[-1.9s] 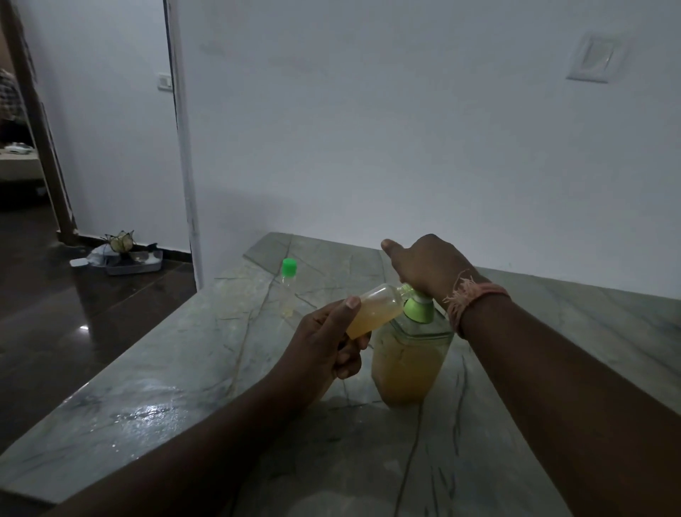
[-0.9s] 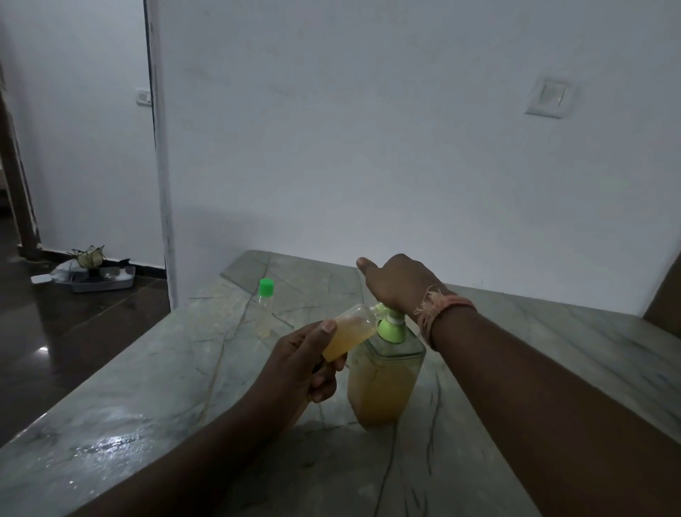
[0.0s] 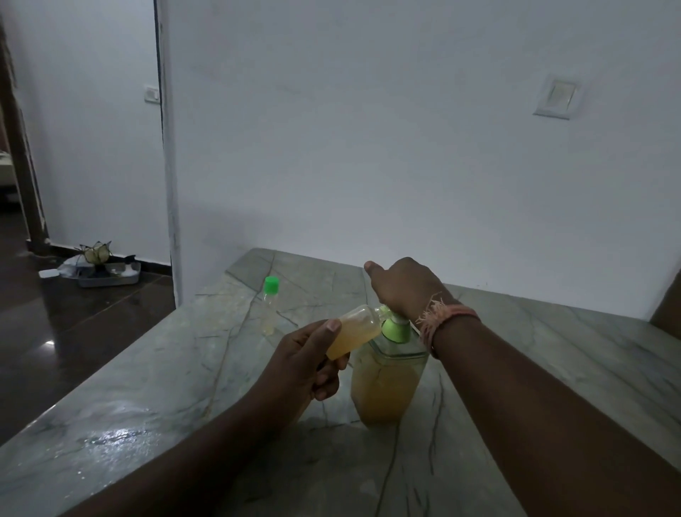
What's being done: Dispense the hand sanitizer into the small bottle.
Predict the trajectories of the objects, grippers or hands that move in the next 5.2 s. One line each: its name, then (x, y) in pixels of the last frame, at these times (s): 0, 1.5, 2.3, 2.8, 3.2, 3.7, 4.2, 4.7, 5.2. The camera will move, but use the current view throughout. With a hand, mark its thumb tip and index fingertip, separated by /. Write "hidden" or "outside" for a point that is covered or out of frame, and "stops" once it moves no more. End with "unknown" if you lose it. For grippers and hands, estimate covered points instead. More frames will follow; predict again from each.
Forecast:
right hand: (368, 262)/(385, 290) (370, 263)/(387, 289) (367, 263)/(383, 289) (380, 257)/(399, 276) (379, 269)/(394, 286) (386, 279)/(395, 291) (373, 266)/(389, 287) stops

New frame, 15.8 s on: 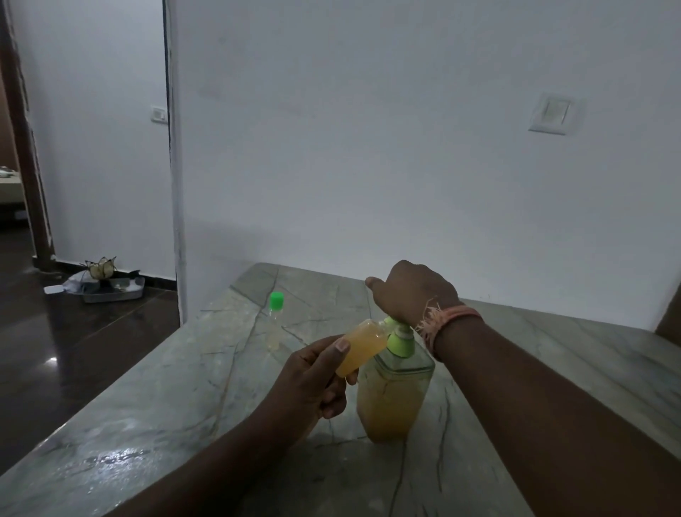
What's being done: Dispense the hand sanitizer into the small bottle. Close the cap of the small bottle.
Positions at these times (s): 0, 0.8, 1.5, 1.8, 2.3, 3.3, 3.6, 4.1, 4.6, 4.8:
small clear bottle with amber liquid: (361, 349) (360, 350) (362, 348) (361, 350) (361, 350) (352, 349) (308, 322) (276, 315) stops
left hand: (345, 343)/(363, 345) (346, 345)/(364, 342) (347, 341)/(363, 339) (348, 345)/(366, 340) (348, 345)/(366, 340) (346, 354)/(360, 337) (303, 325)/(310, 313) (267, 322)/(273, 308) (270, 322)/(273, 309) (264, 319)/(268, 309)
right hand: (370, 274)/(393, 293) (374, 281)/(390, 304) (371, 275)/(392, 295) (376, 279)/(392, 304) (375, 280)/(388, 302) (381, 238)/(375, 271) (326, 251)/(333, 276) (286, 367)/(297, 355) (285, 379)/(275, 385) (288, 388)/(275, 376)

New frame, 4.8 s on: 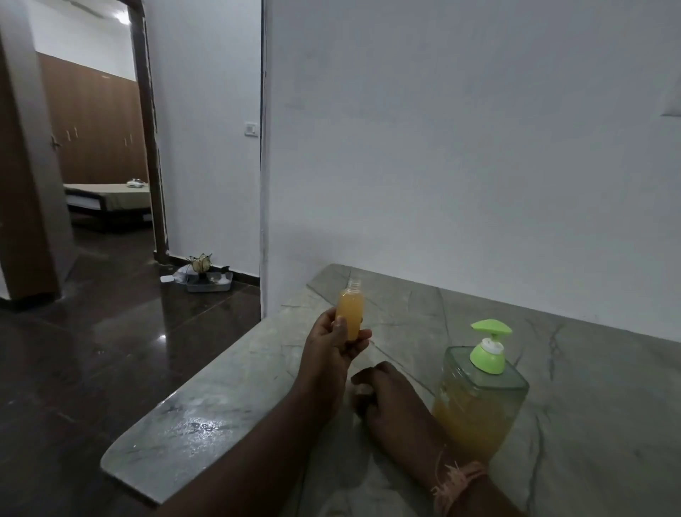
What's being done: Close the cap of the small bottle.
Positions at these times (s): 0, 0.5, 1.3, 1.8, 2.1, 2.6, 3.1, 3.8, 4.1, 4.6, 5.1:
small clear bottle with amber liquid: (349, 312) (365, 315) (378, 318) (383, 320) (383, 321) (382, 322) (379, 321) (398, 321) (396, 327) (397, 333) (398, 342)
small white bottle cap: (363, 391) (388, 316) (383, 283) (386, 285) (384, 286) (382, 286) (383, 285) hidden hidden hidden hidden
left hand: (340, 319)/(343, 310) (353, 316)/(365, 312) (367, 320)/(379, 314) (369, 321)/(382, 314) (368, 320)/(383, 314) (365, 319)/(384, 320) (366, 317)/(380, 315) (340, 318)/(348, 312) (338, 332)/(349, 322) (321, 330)/(325, 313) (393, 330)/(370, 313)
right hand: (360, 390)/(348, 376) (380, 317)/(383, 301) (393, 285)/(374, 281) (380, 261)/(394, 266) (368, 269)/(408, 296) (378, 295)/(380, 285) (376, 286)/(391, 294) (393, 289)/(397, 295) (402, 297)/(403, 302) (327, 286)/(349, 296) (341, 288)/(376, 298)

